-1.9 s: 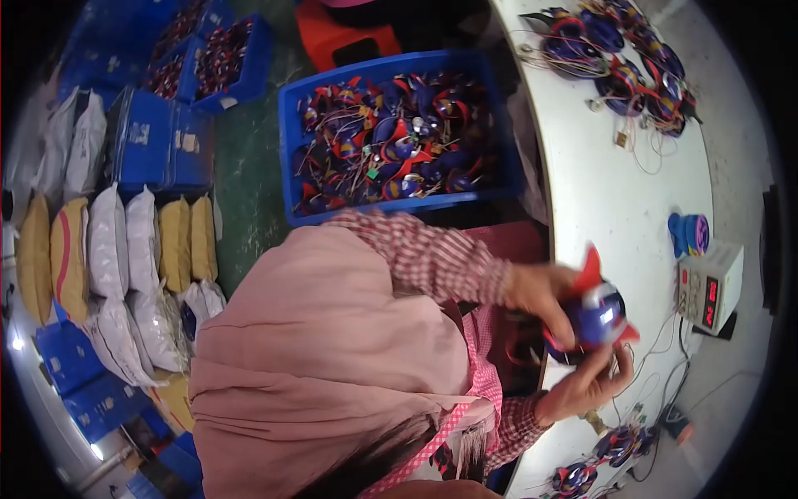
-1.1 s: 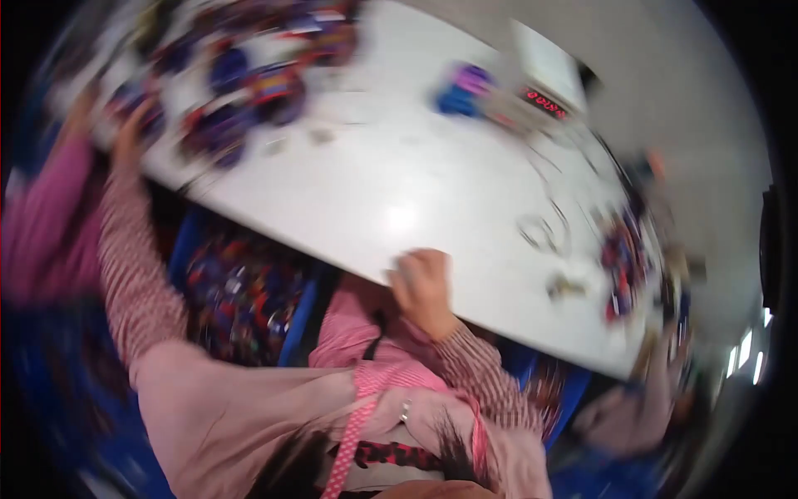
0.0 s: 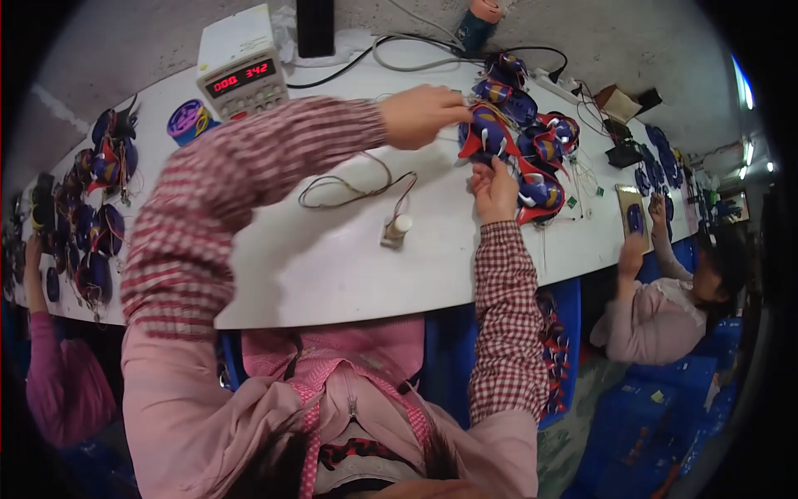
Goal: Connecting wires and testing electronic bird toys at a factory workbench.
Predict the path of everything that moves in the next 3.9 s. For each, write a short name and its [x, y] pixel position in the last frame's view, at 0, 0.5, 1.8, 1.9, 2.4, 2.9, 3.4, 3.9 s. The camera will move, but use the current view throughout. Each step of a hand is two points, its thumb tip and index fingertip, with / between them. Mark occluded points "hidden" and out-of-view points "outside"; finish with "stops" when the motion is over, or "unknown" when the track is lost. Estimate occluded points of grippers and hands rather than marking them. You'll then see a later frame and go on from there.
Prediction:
purple toy head with red wings: [486, 132] [490, 155] hidden hidden [131, 280] [205, 199] [200, 215] [200, 215]
round purple toy base: hidden hidden [667, 321] [602, 321] [317, 290] [308, 268] stops
wired test probe: [397, 231] [397, 231] [397, 231] [397, 231] [397, 231] [397, 231] [404, 217] [403, 253]
left hand: [433, 132]/[468, 123] [464, 149]/[499, 143] unknown
right hand: [495, 160]/[487, 162] [489, 171]/[482, 174] [663, 320]/[653, 289] [618, 303]/[604, 263] [346, 266]/[338, 254] [365, 248]/[368, 232] [402, 215]/[411, 209] [399, 235]/[406, 234]

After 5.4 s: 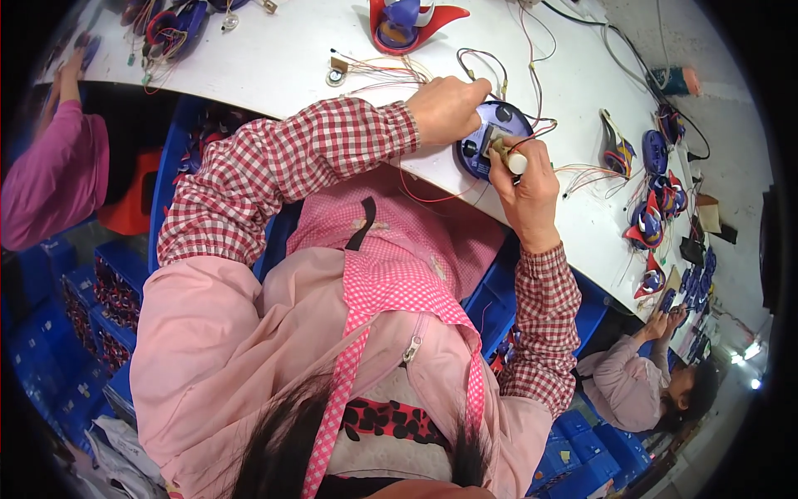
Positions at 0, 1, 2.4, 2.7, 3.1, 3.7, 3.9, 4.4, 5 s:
left hand: [474, 111]/[476, 99] [479, 117]/[479, 102] [365, 70]/[374, 68] [367, 77]/[380, 72] [365, 88]/[375, 82] [365, 84]/[375, 75] [363, 81]/[373, 71] [351, 75]/[360, 67] [363, 92]/[371, 87]
right hand: [498, 154]/[510, 144] [497, 151]/[510, 145] [376, 80]/[386, 74] [399, 98]/[407, 90] [411, 118]/[430, 96] [439, 95]/[449, 91] [436, 95]/[449, 85] [352, 119]/[362, 103] [399, 115]/[394, 110]

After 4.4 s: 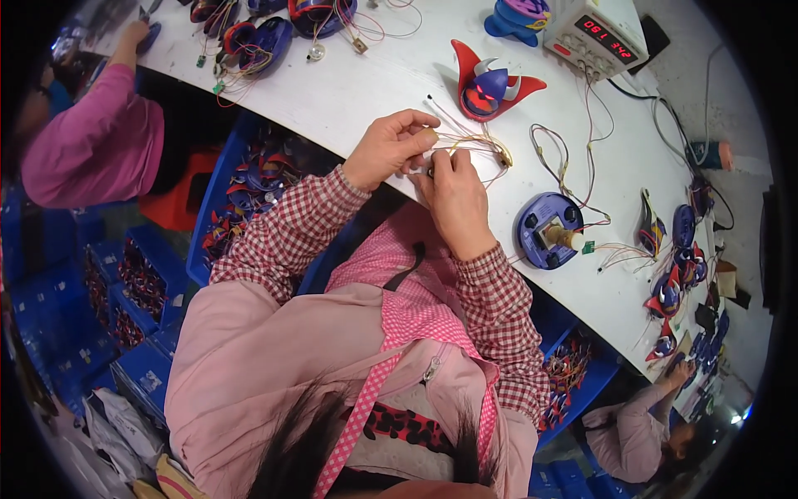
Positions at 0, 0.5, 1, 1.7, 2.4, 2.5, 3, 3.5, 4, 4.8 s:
wired test probe: [560, 236] [560, 236] [560, 236] [560, 236] [560, 236] [560, 236] [560, 236] [560, 236] [560, 236] [622, 225]
left hand: [431, 136]/[438, 127] [440, 156]/[446, 150] [453, 168]/[458, 164] [453, 175]/[460, 172] [453, 175]/[457, 173] [452, 175]/[458, 173] [452, 174]/[458, 173] [454, 171]/[459, 169] [502, 245]/[520, 181] [532, 249]/[544, 188]
right hand: [425, 177]/[437, 164] [470, 182]/[464, 175] [461, 197]/[464, 190] [465, 196]/[472, 189] unknown

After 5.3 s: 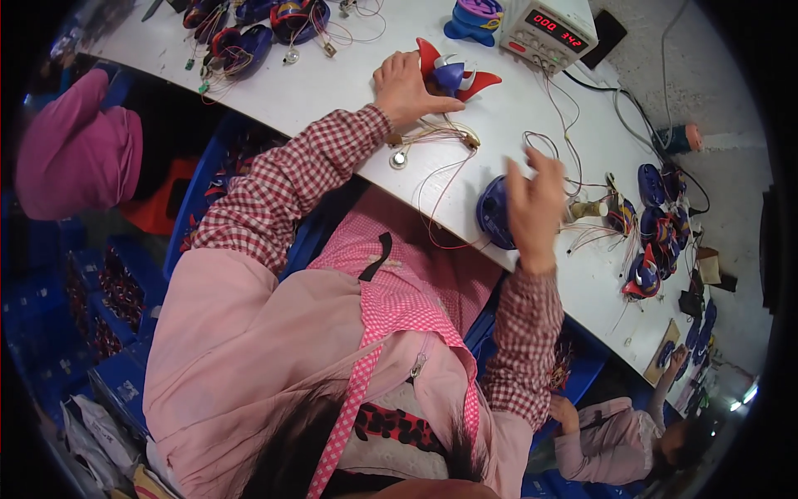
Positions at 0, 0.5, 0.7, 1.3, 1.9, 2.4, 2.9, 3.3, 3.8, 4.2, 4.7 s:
purple toy head with red wings: [450, 77] [475, 95] [507, 151] [523, 202] [499, 162] [236, 153] [151, 216] [148, 95] [189, 39] hidden hidden
round purple toy base: [501, 212] [501, 212] [501, 212] [512, 234] [500, 199] [281, 174] [172, 211] [169, 96] hidden hidden hidden
left hand: [456, 110]/[419, 68] [479, 120]/[455, 82] [495, 176]/[504, 141] [512, 220]/[517, 183] [494, 175]/[511, 142] [238, 192]/[244, 137] [155, 221]/[154, 209] [148, 97]/[146, 86] [204, 46]/[199, 23] [214, 2]/outside [654, 228]/[653, 205]
right hand: [512, 168]/[531, 154] [498, 163]/[500, 161] [528, 202]/[527, 200] [545, 199]/[551, 202] [567, 170]/[554, 155] [481, 207]/[483, 205] [477, 210]/[485, 206] [479, 213]/[486, 215] [456, 216]/[461, 213] [617, 268]/[614, 260] [644, 240]/[640, 238]

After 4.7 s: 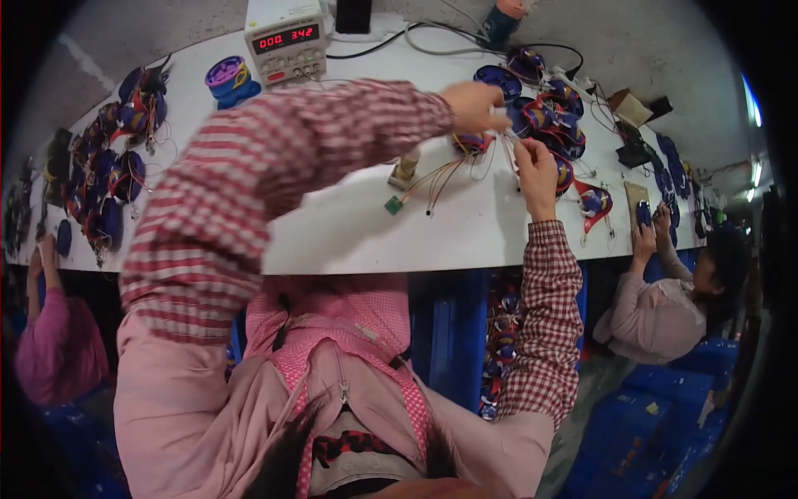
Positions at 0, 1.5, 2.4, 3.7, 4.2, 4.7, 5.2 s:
wired test probe: [404, 171] [404, 171] [404, 171] [343, 200] [342, 202] [328, 210] [328, 210]
purple toy head with red wings: [473, 138] [463, 215] [212, 156] [194, 185] stops
round purple toy base: [497, 82] [671, 166] [336, 199] [316, 214] stops
left hand: [509, 127]/[497, 105] [457, 230]/[510, 210] [238, 170]/[210, 142] [325, 177]/[326, 171] [324, 181]/[322, 175] [209, 238]/[201, 229] [219, 223]/[212, 220]
right hand: [520, 144]/[517, 144] [659, 197]/[668, 192] [373, 230]/[361, 218] [342, 212]/[340, 196] [340, 207]/[346, 194] [344, 255]/[339, 236] [290, 247]/[285, 230]

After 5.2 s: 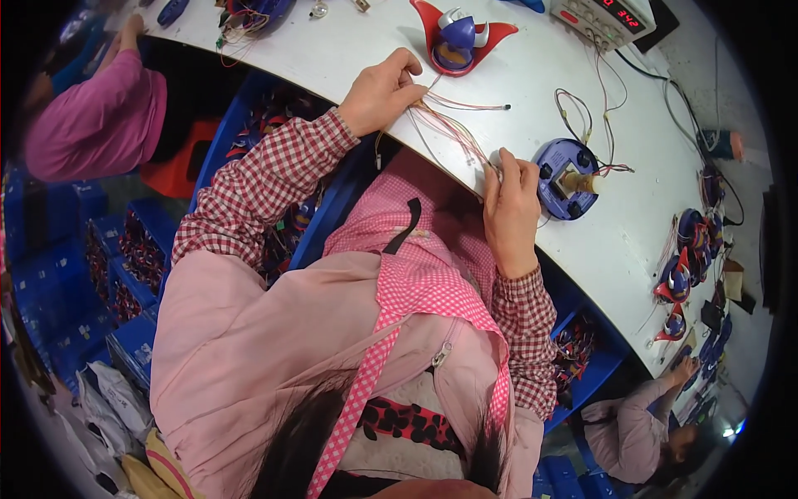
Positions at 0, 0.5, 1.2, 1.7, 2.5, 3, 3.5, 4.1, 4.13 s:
left hand: [425, 89]/[413, 79] [387, 100]/[376, 76] [382, 167]/[390, 165] [466, 179]/[468, 189] [457, 180]/[459, 194] [460, 190]/[460, 204] [462, 191]/[462, 202] [467, 184]/[466, 198] [469, 183]/[469, 195]
right hand: [493, 171]/[502, 153] [505, 163]/[509, 155] [514, 159]/[514, 162] [479, 183]/[479, 164] [473, 198]/[476, 187] [470, 199]/[478, 195] [473, 199]/[480, 196] [477, 197]/[484, 188] [479, 196]/[487, 186]

